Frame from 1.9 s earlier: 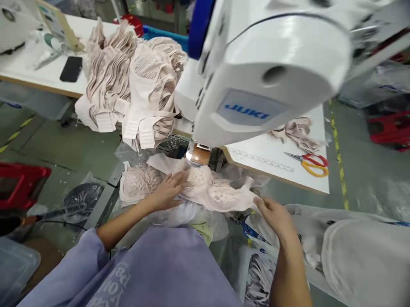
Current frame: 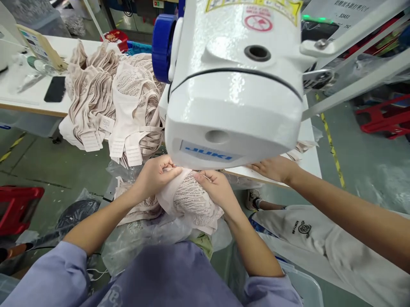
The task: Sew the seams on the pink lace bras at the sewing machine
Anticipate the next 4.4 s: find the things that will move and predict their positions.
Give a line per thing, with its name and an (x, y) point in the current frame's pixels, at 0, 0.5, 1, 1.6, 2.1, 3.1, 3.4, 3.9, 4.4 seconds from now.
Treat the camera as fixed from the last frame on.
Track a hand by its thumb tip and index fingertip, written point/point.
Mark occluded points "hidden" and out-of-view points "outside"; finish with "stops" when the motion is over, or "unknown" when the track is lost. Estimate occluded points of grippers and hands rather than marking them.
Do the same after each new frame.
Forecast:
pink lace bra: (190, 199) (192, 196) (190, 195) (207, 203) (190, 199) (191, 191) (189, 192) (197, 191) (190, 215)
left hand: (179, 169)/(169, 175) (175, 165)/(167, 169) (170, 166)/(168, 169) (195, 216)/(201, 198) (182, 181)/(168, 185) (170, 159)/(165, 162) (169, 160)/(166, 163) (163, 163)/(164, 158) (186, 189)/(179, 193)
right hand: (194, 173)/(197, 184) (195, 168)/(196, 173) (207, 203)/(206, 210) (225, 220)/(219, 230) (196, 187)/(202, 194) (205, 174)/(205, 160) (206, 189)/(199, 182) (228, 181)/(225, 175) (191, 191)/(196, 201)

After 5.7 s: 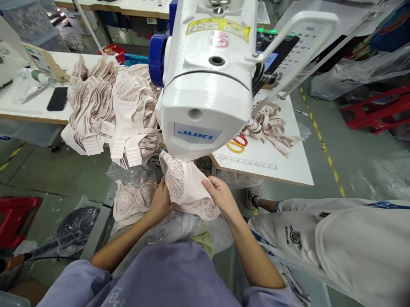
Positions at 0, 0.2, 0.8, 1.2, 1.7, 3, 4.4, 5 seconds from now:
pink lace bra: (188, 188) (189, 189) (199, 199) (188, 194) (213, 199) stops
pink lace bra: (133, 199) (133, 199) (133, 199) (138, 202) (154, 217) (186, 191) (186, 191) (195, 244)
left hand: (175, 198)/(172, 178) (163, 196)/(166, 180) (153, 198)/(150, 189) (128, 204)/(124, 214) (141, 190)/(144, 184) (177, 165)/(170, 170) (167, 160)/(165, 163) (195, 229)/(186, 228)
right hand: (202, 179)/(207, 189) (205, 182)/(210, 192) (249, 207)/(251, 211) (168, 202)/(166, 197) (146, 240)/(166, 229) (192, 169)/(194, 178) (202, 204)/(196, 206) (203, 233)/(188, 224)

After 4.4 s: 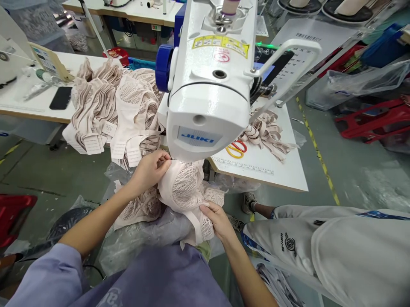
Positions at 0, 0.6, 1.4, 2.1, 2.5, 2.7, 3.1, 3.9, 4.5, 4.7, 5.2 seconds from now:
pink lace bra: (186, 193) (194, 242) (187, 186) (187, 185) (184, 184) (184, 185) (191, 188) (182, 188) (185, 185) (186, 185) (188, 190)
left hand: (168, 162)/(166, 165) (194, 230)/(184, 229) (175, 165)/(167, 166) unknown
right hand: (200, 206)/(195, 208) (201, 233)/(187, 224) (188, 172)/(193, 175) (190, 167)/(190, 164) (208, 174)/(196, 171) (205, 185)/(200, 181) (217, 178)/(213, 177) (187, 172)/(199, 183) (188, 168)/(193, 174) (190, 168)/(197, 178) (200, 182)/(205, 192)

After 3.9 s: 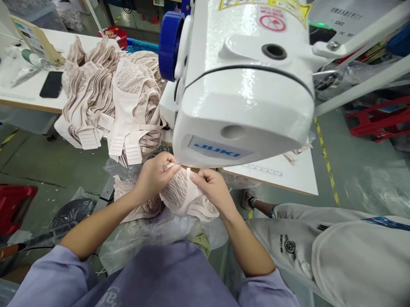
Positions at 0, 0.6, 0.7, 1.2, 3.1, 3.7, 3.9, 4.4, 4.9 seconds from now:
pink lace bra: (142, 207) (142, 207) (142, 207) (142, 207) (140, 254) (187, 244) (192, 209) (193, 193) (182, 197)
left hand: (176, 167)/(173, 169) (172, 156)/(175, 153) (167, 159)/(167, 151) (172, 198)/(174, 179) (140, 212)/(141, 216) (200, 209)/(178, 214) (186, 179)/(172, 185) (177, 163)/(173, 167) (171, 163)/(169, 165)
right hand: (191, 174)/(204, 186) (192, 169)/(197, 176) (194, 170)/(201, 180) (205, 185)/(209, 195) (144, 267)/(149, 253) (198, 213)/(198, 202) (196, 179)/(200, 189) (195, 167)/(197, 173) (197, 210)/(190, 204)

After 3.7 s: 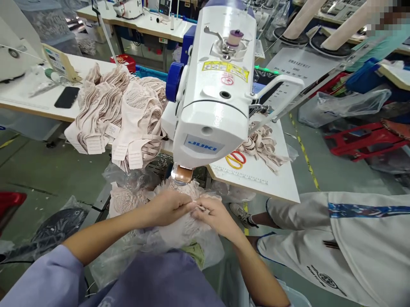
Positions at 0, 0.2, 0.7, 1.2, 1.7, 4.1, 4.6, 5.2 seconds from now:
pink lace bra: (183, 227) (188, 201) (189, 189) (179, 194) (186, 197) (188, 187) (182, 191) (196, 189)
left hand: (194, 203)/(175, 208) (183, 179)/(171, 184) (176, 166)/(172, 169) (171, 165)/(169, 168) (167, 168)/(166, 163) unknown
right hand: (193, 209)/(193, 201) (192, 180)/(195, 190) (191, 170)/(192, 177) (192, 210)/(186, 207) (209, 206)/(199, 207) (192, 171)/(192, 169) (209, 178)/(198, 176) (230, 188)/(227, 184)

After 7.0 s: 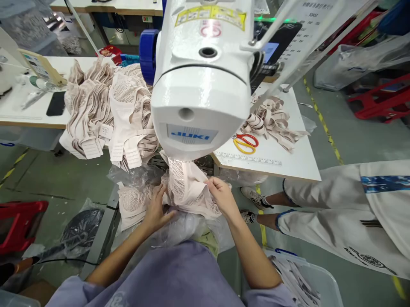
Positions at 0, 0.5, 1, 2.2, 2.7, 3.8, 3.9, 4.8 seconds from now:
pink lace bra: (191, 188) (189, 191) (194, 195) (214, 189) stops
pink lace bra: (133, 202) (133, 202) (133, 202) (168, 252) (188, 217) (181, 187) (182, 188) (232, 302)
left hand: (174, 209)/(168, 187) (158, 197)/(163, 193) (161, 199)/(166, 191) (165, 209)/(160, 216) (191, 192)/(172, 201) (166, 163)/(162, 164) (166, 162)/(160, 164) (200, 260)/(223, 241)
right hand: (205, 180)/(210, 190) (216, 187)/(210, 190) (227, 195)/(233, 184) (179, 265)/(181, 260) (194, 190)/(201, 197) (195, 194)/(186, 177) (192, 204)/(186, 194) (199, 261)/(192, 260)

